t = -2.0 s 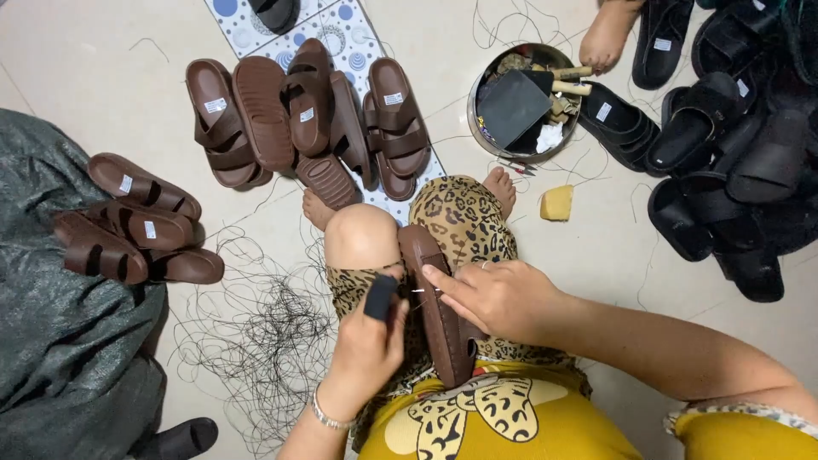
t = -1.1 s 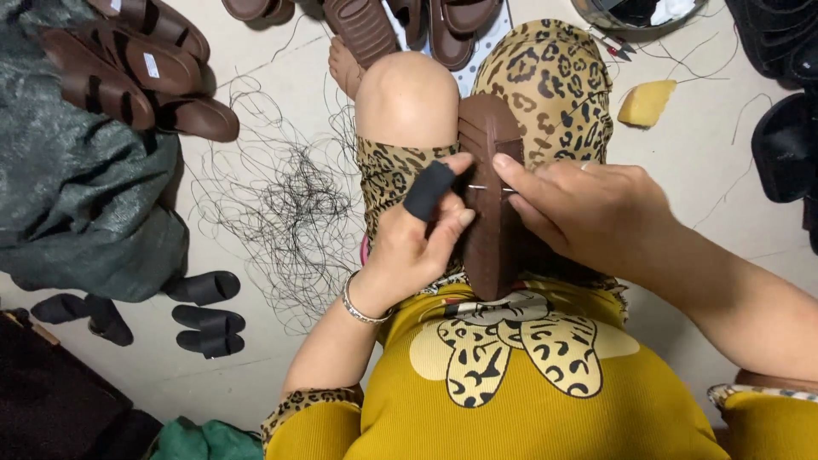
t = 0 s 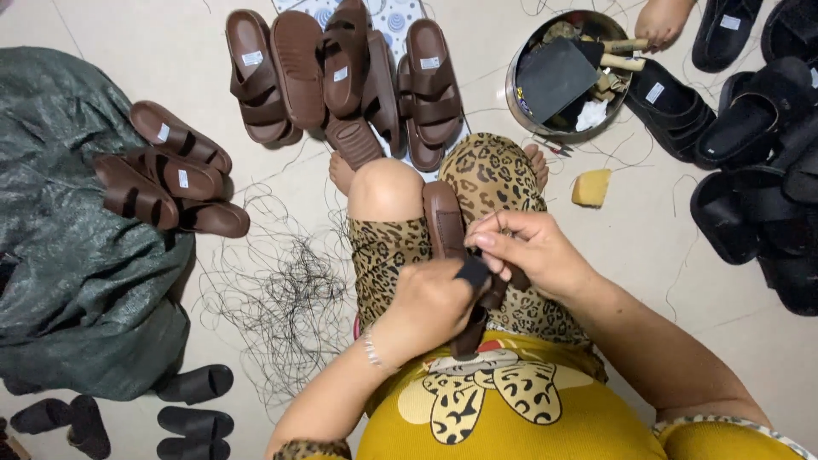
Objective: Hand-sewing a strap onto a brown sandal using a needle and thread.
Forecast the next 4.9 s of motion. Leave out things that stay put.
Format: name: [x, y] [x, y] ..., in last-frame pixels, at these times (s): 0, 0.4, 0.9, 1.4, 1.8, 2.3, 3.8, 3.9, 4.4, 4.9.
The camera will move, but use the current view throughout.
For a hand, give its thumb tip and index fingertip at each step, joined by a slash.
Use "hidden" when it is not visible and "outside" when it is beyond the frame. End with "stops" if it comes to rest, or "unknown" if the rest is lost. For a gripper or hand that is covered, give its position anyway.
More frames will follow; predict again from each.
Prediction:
brown sandal with stitched sole: [454, 256] [451, 271] [451, 259] [441, 236] [444, 252] [448, 262] stops
wooden-handled sewing awl: [509, 243] [443, 274] [515, 264] [508, 256] [502, 249] [494, 240] [472, 243] [487, 241] [560, 234] [485, 290]
dark sewing thread: [488, 222] [430, 273] [468, 263] [432, 243] [405, 228] [372, 210] [426, 236] [424, 233] [413, 222] [406, 212]
left hand: [478, 283]/[457, 305] [396, 278]/[414, 262] [413, 258]/[441, 258] [367, 102]/[350, 132] [339, 204]/[326, 183] [446, 280]/[427, 196] [424, 239]/[425, 227] [450, 257]/[450, 260] [390, 243]/[389, 219] [388, 218]/[388, 198]
right hand: [481, 238]/[472, 242] [438, 270]/[436, 261] [500, 270]/[481, 238] [485, 203]/[506, 243] [528, 221]/[504, 206] [514, 244]/[462, 239] [462, 247]/[452, 226] [463, 245]/[453, 229] [539, 252]/[517, 220] [486, 287]/[480, 291]

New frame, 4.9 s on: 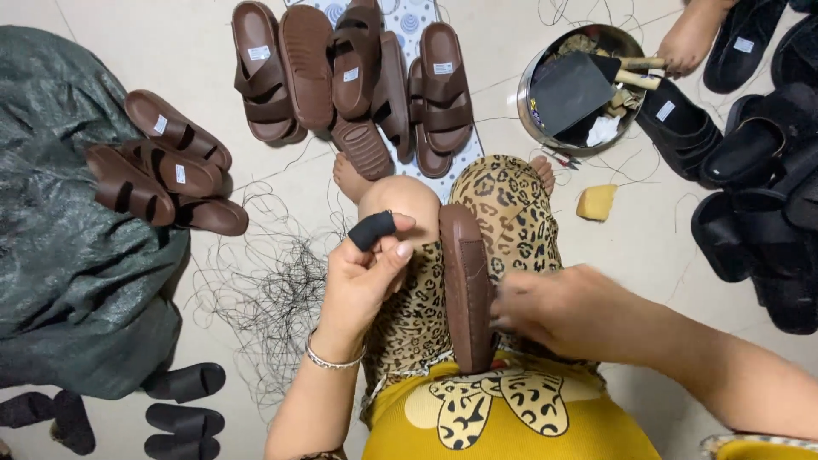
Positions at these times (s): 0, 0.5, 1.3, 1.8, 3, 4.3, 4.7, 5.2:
brown sandal with stitched sole: [469, 289] [470, 291] [479, 304] [475, 296] [475, 295] [474, 281] [479, 288] [493, 293]
wooden-handled sewing awl: [504, 319] [488, 275] [549, 248] [521, 300] [605, 229] [499, 258] [499, 263] [500, 265]
dark sewing thread: [427, 238] [430, 238] hidden hidden [567, 218] hidden hidden hidden
left hand: [408, 243]/[408, 222] [414, 243]/[416, 225] [429, 288]/[426, 251] [441, 302]/[405, 333] [285, 273]/[274, 274] [495, 294]/[460, 210] [433, 278]/[419, 282] [480, 285]/[479, 270]
right hand: [505, 317]/[497, 319] [480, 258]/[485, 260] [516, 237]/[504, 215] [507, 311]/[488, 274] [596, 194]/[608, 178] [499, 265]/[493, 248] [495, 275]/[482, 242] [505, 272]/[490, 244]

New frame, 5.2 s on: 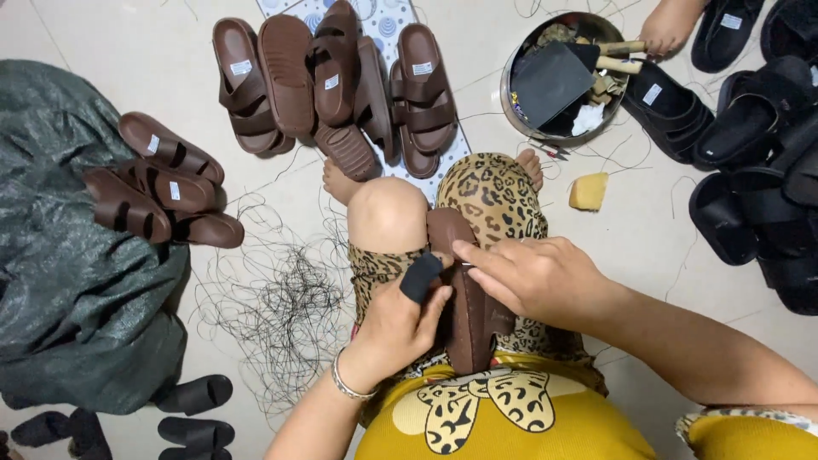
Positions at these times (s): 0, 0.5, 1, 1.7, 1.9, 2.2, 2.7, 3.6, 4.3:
brown sandal with stitched sole: [465, 294] [465, 295] [463, 295] [450, 283] [441, 280] [448, 280] [449, 279] [451, 293] [448, 284]
wooden-handled sewing awl: [470, 266] [568, 257] [505, 307] [517, 275] [500, 277] [501, 266] [502, 249] [463, 248] [585, 233]
dark sewing thread: hidden [506, 253] [489, 263] [465, 276] [434, 258] [391, 232] [363, 250] hidden [411, 253]
left hand: [452, 287]/[450, 272] [451, 288]/[445, 304] [475, 335]/[462, 336] [416, 267]/[433, 259] [369, 170]/[382, 176] [290, 128]/[316, 138] [438, 281]/[426, 213] [439, 282]/[423, 227] [404, 263]/[391, 235]
right hand: [476, 272]/[459, 245] [543, 282]/[521, 249] [487, 291]/[462, 287] [505, 281]/[495, 252] [510, 301]/[496, 300] [528, 202]/[548, 234] [505, 267]/[473, 252] [463, 260]/[452, 232] [564, 269]/[531, 237]

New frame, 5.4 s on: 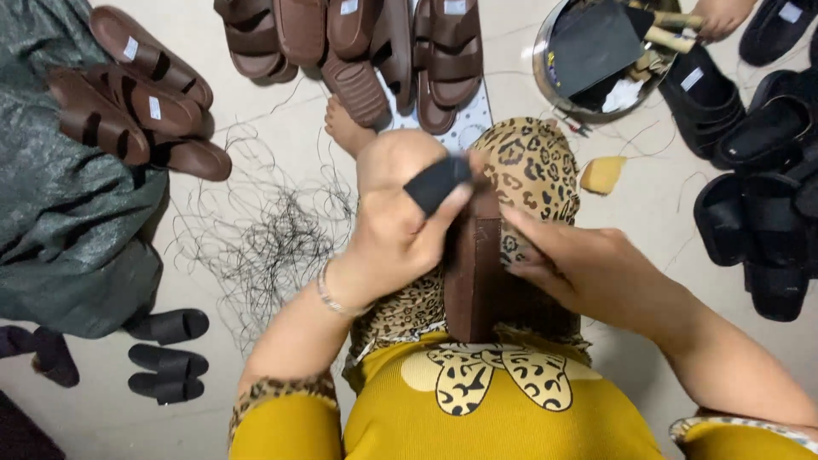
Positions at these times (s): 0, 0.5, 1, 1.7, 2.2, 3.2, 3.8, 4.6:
wooden-handled sewing awl: [537, 258] [541, 237] [545, 215] [508, 207] [509, 215] [529, 220] [529, 220] hidden
dark sewing thread: [486, 230] [419, 181] [395, 168] [391, 174] hidden hidden hidden hidden
left hand: [456, 192]/[469, 173] [309, 34]/[340, 54] [472, 257]/[472, 176] [492, 253]/[465, 187] [467, 258]/[445, 193] [400, 243]/[414, 250] [405, 247]/[420, 255] [426, 265]/[433, 256]
right hand: [522, 268]/[514, 224] [570, 191]/[562, 221] [551, 240]/[503, 214] [550, 219]/[526, 213] [559, 208]/[523, 166] [609, 111]/[624, 87] [627, 103]/[631, 88] [493, 223]/[496, 219]

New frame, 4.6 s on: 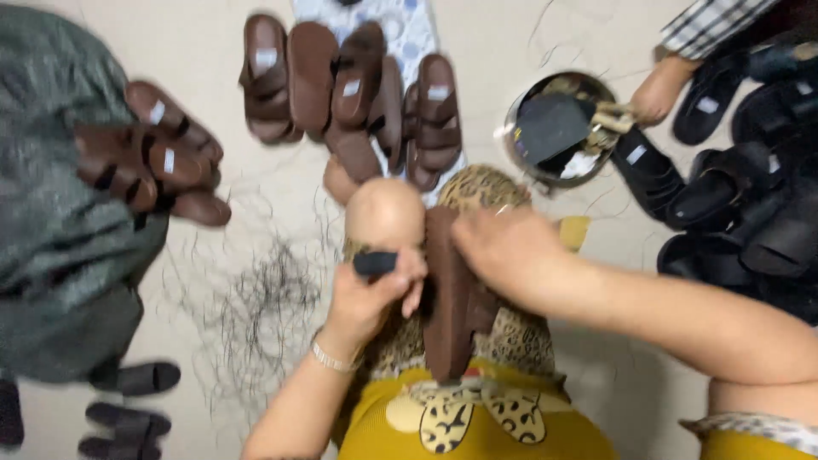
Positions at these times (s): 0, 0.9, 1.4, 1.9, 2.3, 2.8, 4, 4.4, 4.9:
brown sandal with stitched sole: [452, 294] [457, 288] [456, 292] [453, 295] [453, 289] [454, 290] [448, 268] [452, 278] [451, 282]
wooden-handled sewing awl: hidden [480, 236] [473, 239] [463, 236] [463, 231] [463, 232] [547, 236] [517, 233] [484, 251]
dark sewing thread: hidden hidden hidden hidden hidden hidden [420, 224] [476, 220] [416, 233]
left hand: [408, 272]/[415, 268] [455, 262]/[447, 260] [391, 249]/[392, 229] [429, 256]/[410, 233] [429, 266]/[403, 265] [425, 282]/[433, 266] [404, 231]/[416, 214] [403, 240]/[400, 225] [403, 240]/[399, 227]
right hand: [466, 242]/[469, 240] [472, 238]/[468, 222] [476, 245]/[470, 222] [465, 240]/[461, 219] [461, 240]/[458, 215] [461, 234]/[454, 214] [507, 235]/[502, 244] [484, 231]/[476, 237] [490, 243]/[495, 241]

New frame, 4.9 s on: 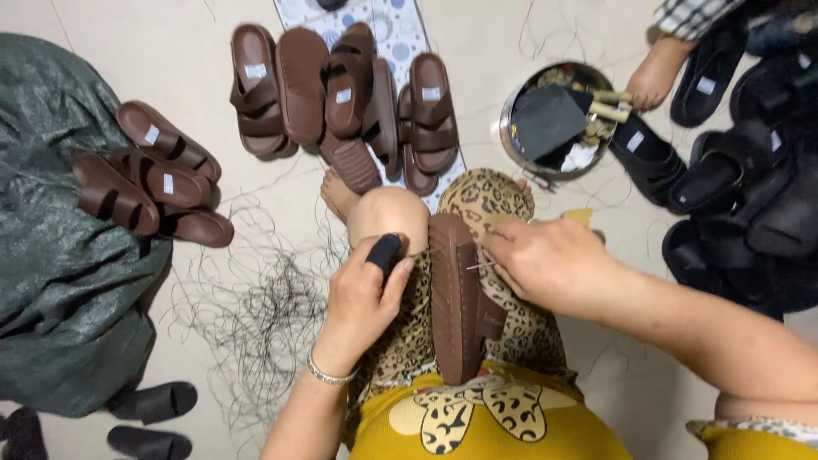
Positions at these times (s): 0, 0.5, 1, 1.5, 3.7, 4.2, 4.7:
brown sandal with stitched sole: [458, 299] [457, 302] [458, 300] [458, 300] [461, 279] [451, 289] [452, 283]
wooden-handled sewing awl: [488, 264] [547, 225] [605, 185] [541, 242] [523, 246] [511, 242] [518, 257]
dark sewing thread: [419, 253] [420, 252] [415, 254] [416, 255] [483, 251] [468, 240] [472, 258]
left hand: [408, 262]/[403, 248] [412, 267]/[408, 249] [387, 264]/[397, 250] [380, 250]/[391, 242] unknown
right hand: [493, 259]/[499, 256] [475, 248]/[475, 245] [571, 171]/[569, 162] [508, 248]/[513, 260] [495, 244]/[492, 249] [485, 242]/[478, 245] [491, 258]/[483, 262]

